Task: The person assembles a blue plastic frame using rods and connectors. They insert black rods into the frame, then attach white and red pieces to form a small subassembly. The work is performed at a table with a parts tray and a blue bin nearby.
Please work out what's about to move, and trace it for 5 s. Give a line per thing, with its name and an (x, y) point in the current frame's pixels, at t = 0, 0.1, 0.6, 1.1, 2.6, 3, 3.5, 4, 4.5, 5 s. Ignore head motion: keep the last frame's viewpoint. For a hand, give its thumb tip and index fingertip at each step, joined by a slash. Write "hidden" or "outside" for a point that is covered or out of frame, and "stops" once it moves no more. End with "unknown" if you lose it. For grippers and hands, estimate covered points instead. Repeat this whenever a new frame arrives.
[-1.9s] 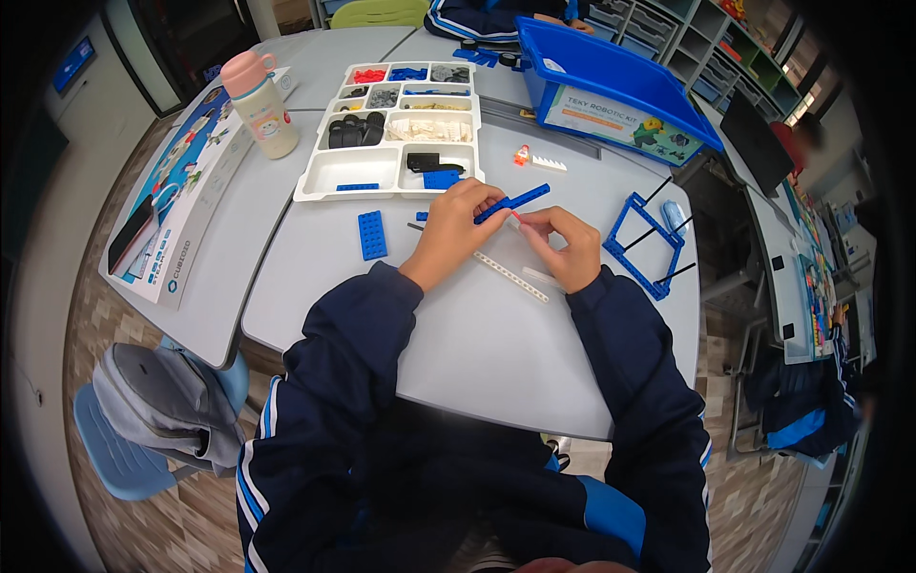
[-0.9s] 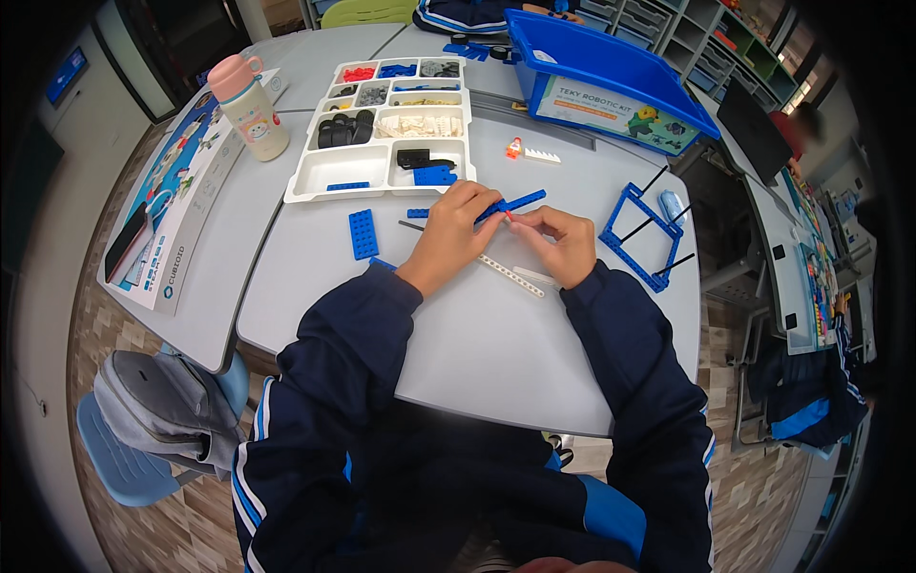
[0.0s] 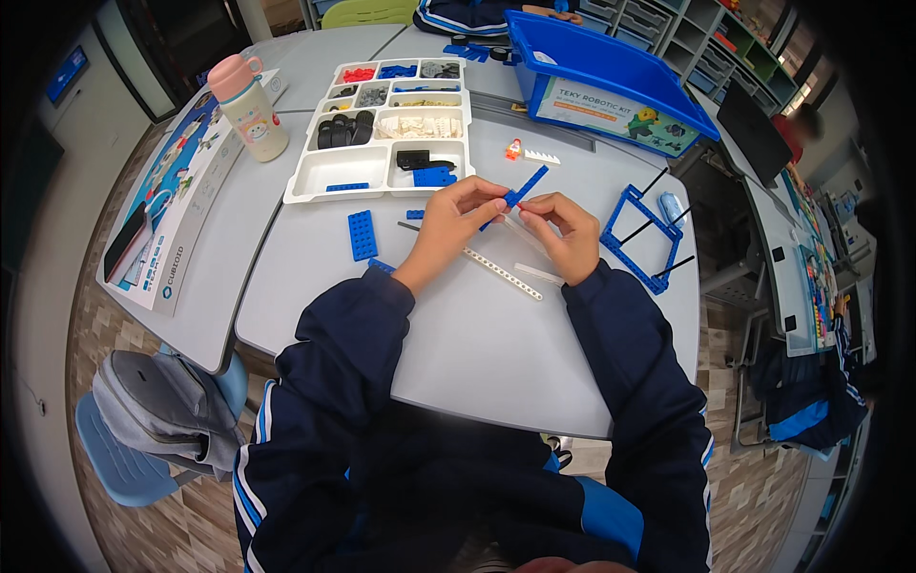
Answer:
blue perforated beam: (497, 211) (495, 214) (496, 227) (501, 224) (497, 224) (475, 211) (480, 224) (482, 227) (480, 224) (490, 223)
blue perforated beam: (530, 183) (528, 184) (523, 192) (524, 183) (520, 188) (523, 186) (528, 207) (531, 215) (532, 204) (531, 194)
small red connector pin: (520, 208) (519, 209) (516, 220) (524, 211) (516, 212) (520, 209) (515, 234) (515, 228) (514, 222) (514, 216)
left hand: (505, 203)/(507, 193) (504, 204)/(506, 195) (502, 216)/(503, 209) (504, 212)/(507, 203) (501, 211)/(505, 201) (499, 198)/(504, 192) (509, 222)/(510, 232) (508, 231)/(504, 238) (506, 213)/(511, 228) (494, 200)/(515, 209)
right hand: (524, 215)/(526, 208) (524, 216)/(526, 209) (526, 226)/(522, 221) (530, 212)/(527, 208) (519, 217)/(522, 211) (521, 216)/(526, 212) (512, 240)/(504, 208) (511, 242)/(508, 219) (513, 232)/(512, 210) (520, 217)/(515, 199)

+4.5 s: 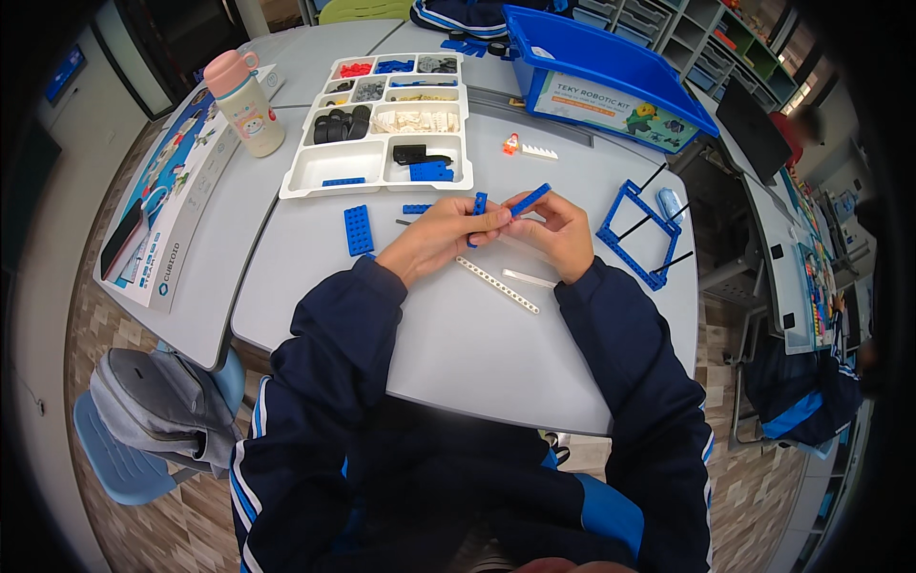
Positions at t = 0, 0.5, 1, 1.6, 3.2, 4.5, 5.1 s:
blue perforated beam: (477, 219) (487, 218) (498, 208) (506, 204) (497, 208) (502, 209) (499, 230)
blue perforated beam: (530, 199) (529, 189) (523, 194) (532, 197) (537, 188) (533, 180) (547, 206)
left hand: (503, 208)/(509, 223) (491, 195)/(512, 204) (503, 212)/(515, 196) (502, 209)/(498, 204) (511, 210)/(505, 195) (513, 208)/(515, 209) (511, 235)/(510, 220)
right hand: (510, 227)/(510, 205) (517, 212)/(512, 194) (512, 219)/(510, 199) (513, 221)/(516, 196) (519, 214)/(527, 191) (530, 198)/(519, 202) (511, 227)/(513, 227)

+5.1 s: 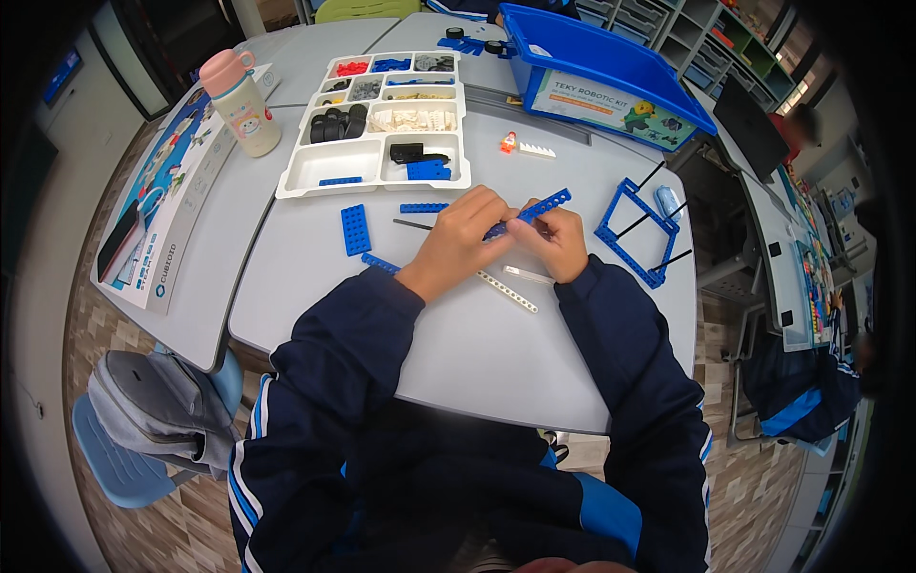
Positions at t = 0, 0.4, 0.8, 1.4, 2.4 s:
blue perforated beam: (497, 229) (504, 222) (513, 201) (504, 204) (499, 200)
small red connector pin: hidden hidden (533, 201) (514, 204) (517, 196)
left hand: (509, 234)/(508, 218) (512, 231)/(524, 212) (505, 223)/(522, 189) (505, 211)/(512, 197) (505, 209)/(513, 191)
right hand: (509, 226)/(511, 225) (511, 226)/(525, 224) (517, 216)/(523, 196) (518, 216)/(516, 193) (531, 206)/(531, 186)

